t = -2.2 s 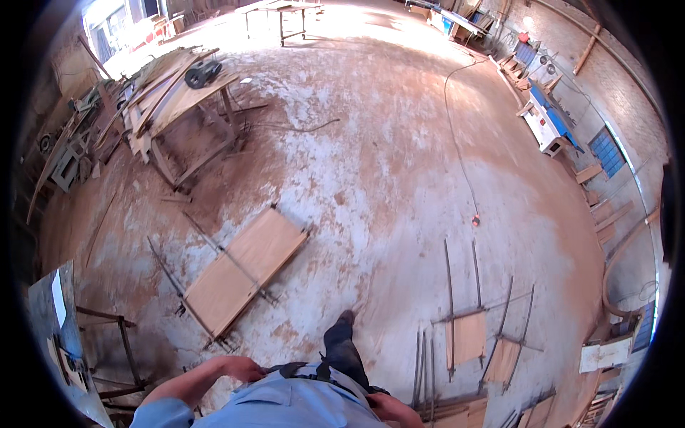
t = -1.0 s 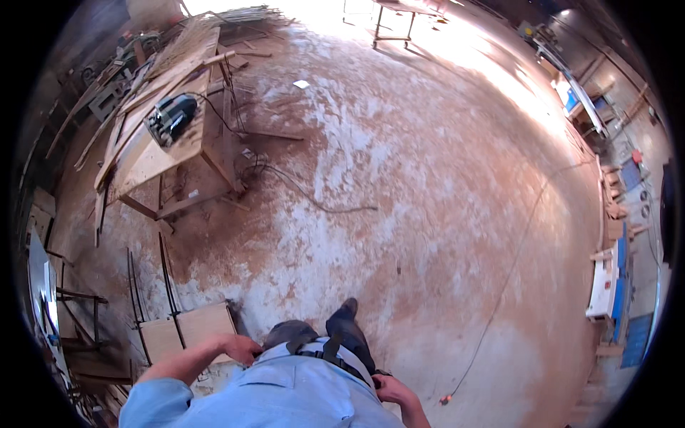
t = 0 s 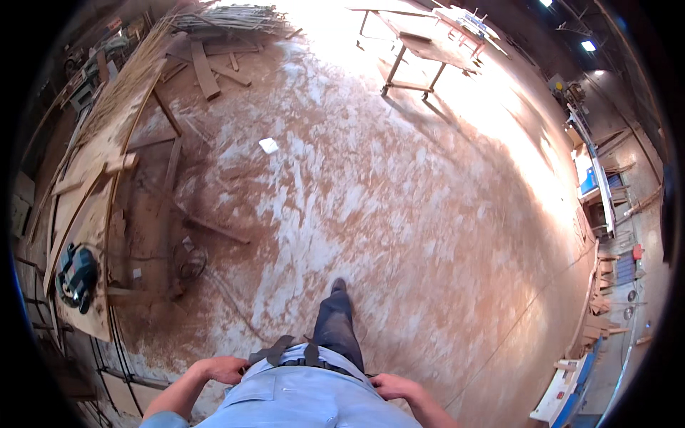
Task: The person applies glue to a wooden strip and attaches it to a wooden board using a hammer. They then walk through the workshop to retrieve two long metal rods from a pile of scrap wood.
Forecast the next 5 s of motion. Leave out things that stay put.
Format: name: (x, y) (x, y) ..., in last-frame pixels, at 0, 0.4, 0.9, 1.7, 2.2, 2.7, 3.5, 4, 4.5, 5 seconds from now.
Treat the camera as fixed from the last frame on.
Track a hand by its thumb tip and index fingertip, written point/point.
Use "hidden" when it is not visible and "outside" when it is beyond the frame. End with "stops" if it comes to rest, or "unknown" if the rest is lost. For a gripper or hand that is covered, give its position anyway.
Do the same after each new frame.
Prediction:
left hand: (252, 383)/(256, 372) (280, 298)/(282, 295) (281, 149)/(286, 157) (282, 45)/(283, 52) (264, 18)/(261, 22) (269, 34)/(267, 38) (267, 21)/(264, 25) (310, 10)/(309, 11) (305, 7)/(303, 11) outside
right hand: (369, 391)/(367, 390) (402, 277)/(392, 281) (391, 147)/(386, 156) (338, 39)/(336, 47) (320, 17)/(321, 21) (319, 8)/(320, 11) outside/(314, 0) outside outside (262, 10)/(262, 12)

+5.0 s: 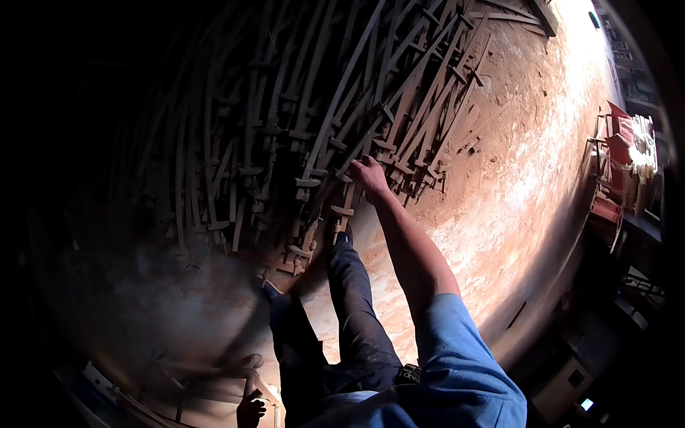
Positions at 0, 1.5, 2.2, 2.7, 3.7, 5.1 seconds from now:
pair of long metal bar clamps: hidden (228, 162) (237, 232) (230, 214) (282, 212) (217, 361)
left hand: (255, 401)/(255, 396) (238, 319)/(232, 316) (274, 363)/(272, 363) (250, 349)/(250, 346) (281, 266)/(282, 273) (274, 413)/(273, 412)
right hand: (353, 160)/(355, 160) (376, 141)/(378, 136) (337, 106)/(334, 114) (349, 141)/(345, 155) (275, 309)/(280, 309) (492, 177)/(489, 197)

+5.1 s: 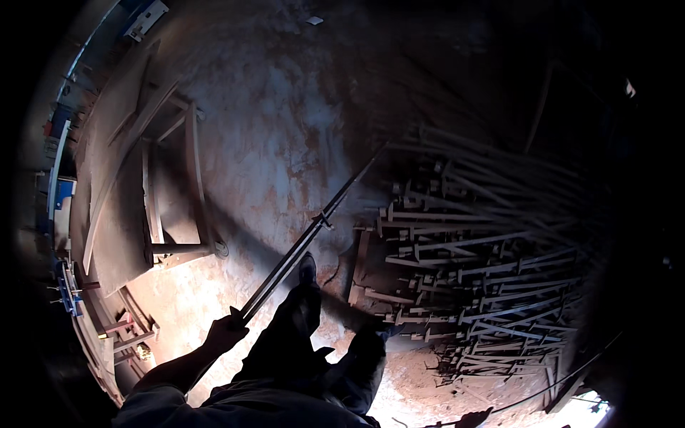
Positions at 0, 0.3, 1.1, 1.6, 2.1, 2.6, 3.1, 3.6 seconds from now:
pair of long metal bar clamps: (292, 257) (239, 200) (200, 47) (216, 15) (226, 10) outside outside outside
long metal bar clamp: (514, 404) (546, 406) outside outside outside outside outside outside
left hand: (248, 331)/(241, 326) (205, 278)/(202, 277) (180, 86)/(177, 87) (206, 31)/(203, 33) (217, 16)/(216, 17) outside outside outside
right hand: (494, 406)/(483, 410) (523, 395)/(510, 391) outside outside outside outside outside outside

